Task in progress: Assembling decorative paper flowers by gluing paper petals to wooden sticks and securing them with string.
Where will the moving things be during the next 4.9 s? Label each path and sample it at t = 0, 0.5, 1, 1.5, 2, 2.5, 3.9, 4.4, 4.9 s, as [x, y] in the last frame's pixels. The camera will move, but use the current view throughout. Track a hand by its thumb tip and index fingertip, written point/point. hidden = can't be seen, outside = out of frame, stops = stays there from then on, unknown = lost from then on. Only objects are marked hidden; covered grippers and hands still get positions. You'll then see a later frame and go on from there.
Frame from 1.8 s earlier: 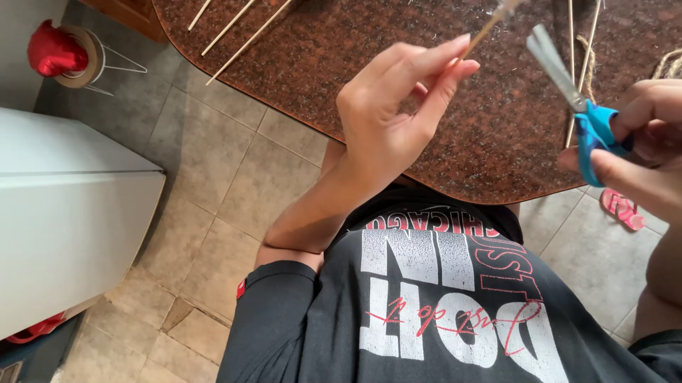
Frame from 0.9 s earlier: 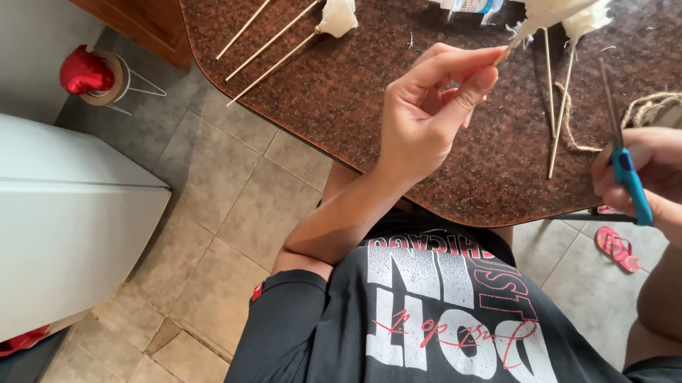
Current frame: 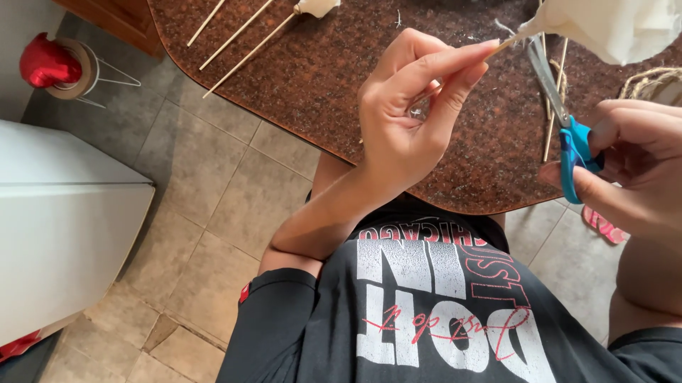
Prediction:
left hand: [478, 68]/[488, 45] [478, 73]/[488, 50] [474, 71]/[485, 48] [476, 74]/[484, 49] [478, 73]/[489, 50] [477, 74]/[491, 52] [478, 68]/[495, 51] [478, 73]/[495, 55] [480, 77]/[501, 63]
right hand: [536, 170]/[600, 171] [534, 169]/[596, 172] [537, 171]/[596, 176] [535, 168]/[599, 173] [537, 168]/[604, 168] [539, 168]/[608, 163] [544, 170]/[613, 162] [551, 167]/[607, 156] [542, 170]/[609, 164]

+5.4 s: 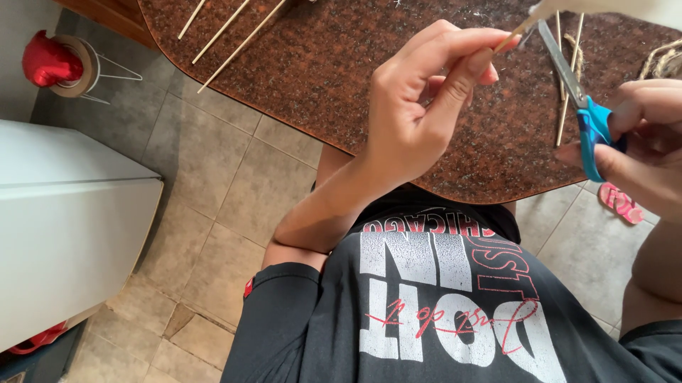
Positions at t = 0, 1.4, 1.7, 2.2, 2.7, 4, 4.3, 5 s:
white paper flower on a wooden stick: [519, 30] [574, 30] [637, 47] [608, 62] [613, 61] [458, 77] [458, 89] [458, 89]
blue-handled scissors: [585, 107] [517, 62] stops
roll of jute twine: [666, 64] [666, 64] [666, 64] [666, 64] [666, 64] [666, 64] [666, 64] outside
left hand: [484, 57]/[509, 43] [540, 39]/[548, 18] [456, 44]/outside [395, 146]/[418, 166] [407, 97]/[407, 118] unknown
right hand: [558, 157]/[629, 147] [483, 108]/[482, 104] [587, 66]/[573, 58] [579, 117]/[557, 136] [559, 117]/[538, 136] [463, 118]/[462, 109] [461, 119]/[467, 112] [660, 78]/[659, 80]

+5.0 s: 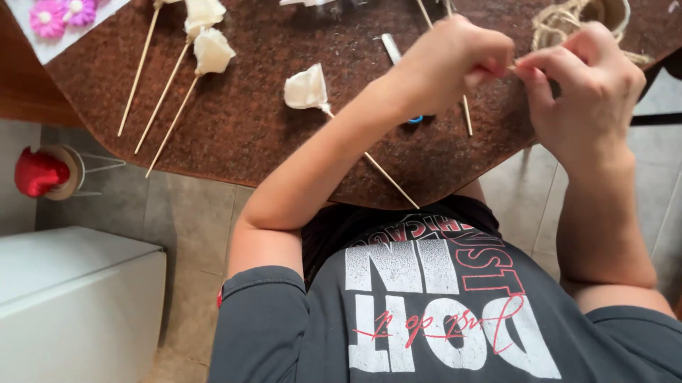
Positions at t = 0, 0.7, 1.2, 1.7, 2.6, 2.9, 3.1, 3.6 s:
white paper flower on a wooden stick: [331, 117] [331, 117] [331, 117] [331, 117] [331, 117] [331, 117] [331, 117] [300, 125]
blue-handled scissors: [395, 55] [405, 119] [505, 139] [484, 115] [520, 108] [506, 75] [486, 77] [486, 77]
roll of jute twine: [581, 19] [572, 31] stops
short piece of jute twine: [509, 68] [432, 72] [448, 62] [464, 83] [434, 101] [426, 105] [421, 108] [411, 105]
left hand: [473, 77]/[486, 77] [448, 56]/[462, 44] [447, 87]/[476, 53] [455, 100]/[492, 66] [457, 33]/[441, 57] unknown
right hand: [527, 59]/[526, 62] [427, 130]/[431, 123] [507, 168]/[521, 168] [494, 144]/[475, 143] [518, 131]/[538, 130] [516, 107]/[537, 95] [474, 73]/[493, 77] [363, 156]/[368, 160]

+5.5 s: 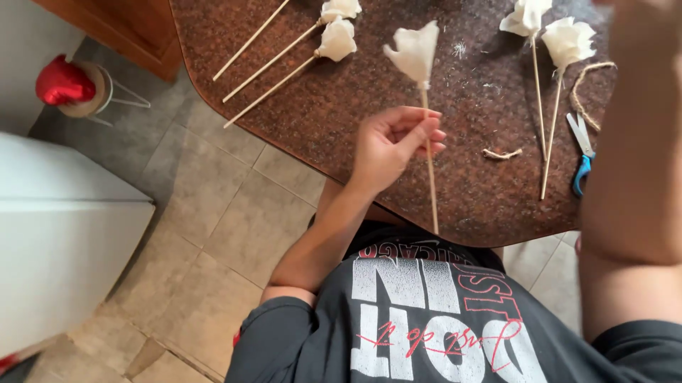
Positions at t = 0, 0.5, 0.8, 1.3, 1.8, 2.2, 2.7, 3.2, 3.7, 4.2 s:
white paper flower on a wooden stick: [425, 101] [443, 132] [438, 130] [437, 131] [437, 132] stops
clear glue bottle with blue label: hidden [528, 62] [505, 88] [502, 84] [497, 87] [498, 87] [497, 89] [499, 95] [496, 97] [504, 90]
left hand: [434, 126]/[438, 117] [450, 155]/[458, 146] [446, 152]/[453, 147] [444, 152]/[453, 147] [444, 153]/[453, 147] [443, 153]/[454, 147] [441, 153]/[454, 147] stops
right hand: [617, 3]/[631, 1] [551, 26]/[513, 41] [493, 72]/[478, 76] [504, 62]/[497, 72] [495, 65]/[490, 74] [495, 64]/[496, 72] [491, 65]/[493, 77] [489, 76]/[507, 70] [488, 75]/[480, 90] [503, 64]/[507, 71]

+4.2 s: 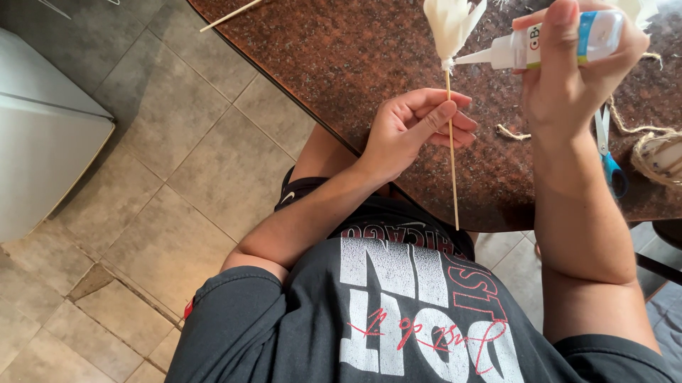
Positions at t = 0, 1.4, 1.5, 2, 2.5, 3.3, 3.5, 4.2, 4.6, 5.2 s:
clear glue bottle with blue label: [550, 44] [542, 50] [548, 50] [535, 55] [540, 50] [526, 61] [532, 52] [579, 35] [562, 46] [535, 48]
left hand: [450, 108]/[466, 104] [442, 105]/[465, 98] [442, 105]/[465, 98] [444, 106]/[468, 99] [441, 104]/[467, 98] [438, 106]/[464, 98] [437, 106]/[464, 95] [442, 106]/[459, 98] [443, 107]/[448, 100] [448, 107]/[450, 100]
right hand: [563, 5]/[559, 20] [550, 20]/[529, 38] [558, 18]/[540, 30] [536, 21]/[504, 37] [549, 24]/[560, 26] [528, 34]/[496, 41] [535, 22]/[502, 33] [561, 22]/[576, 5] [559, 29]/[592, 20] [534, 22]/[503, 36]

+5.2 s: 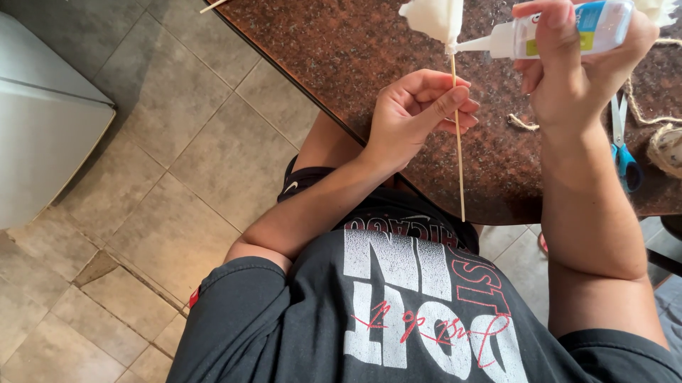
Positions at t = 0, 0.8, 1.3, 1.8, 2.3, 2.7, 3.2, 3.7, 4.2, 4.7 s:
clear glue bottle with blue label: [556, 32] [544, 42] [552, 42] [547, 43] [561, 47] [542, 45] [550, 47] [556, 42] [551, 39] [536, 49]
left hand: [460, 95]/[462, 87] [457, 94]/[462, 87] [453, 92]/[463, 83] [452, 93]/[465, 85] [447, 90]/[466, 83] [445, 92]/[467, 82] [446, 91]/[467, 85] [442, 91]/[467, 85] [439, 90]/[467, 82] [436, 90]/[466, 82]
right hand: [558, 3]/[522, 19] [537, 14]/[508, 22] [545, 15]/[534, 26] [545, 22]/[555, 16] [562, 25]/[574, 14] [534, 21]/[509, 25] [553, 18]/[544, 27] [559, 22]/[595, 24] [556, 17]/[587, 21] [534, 30]/[569, 29]

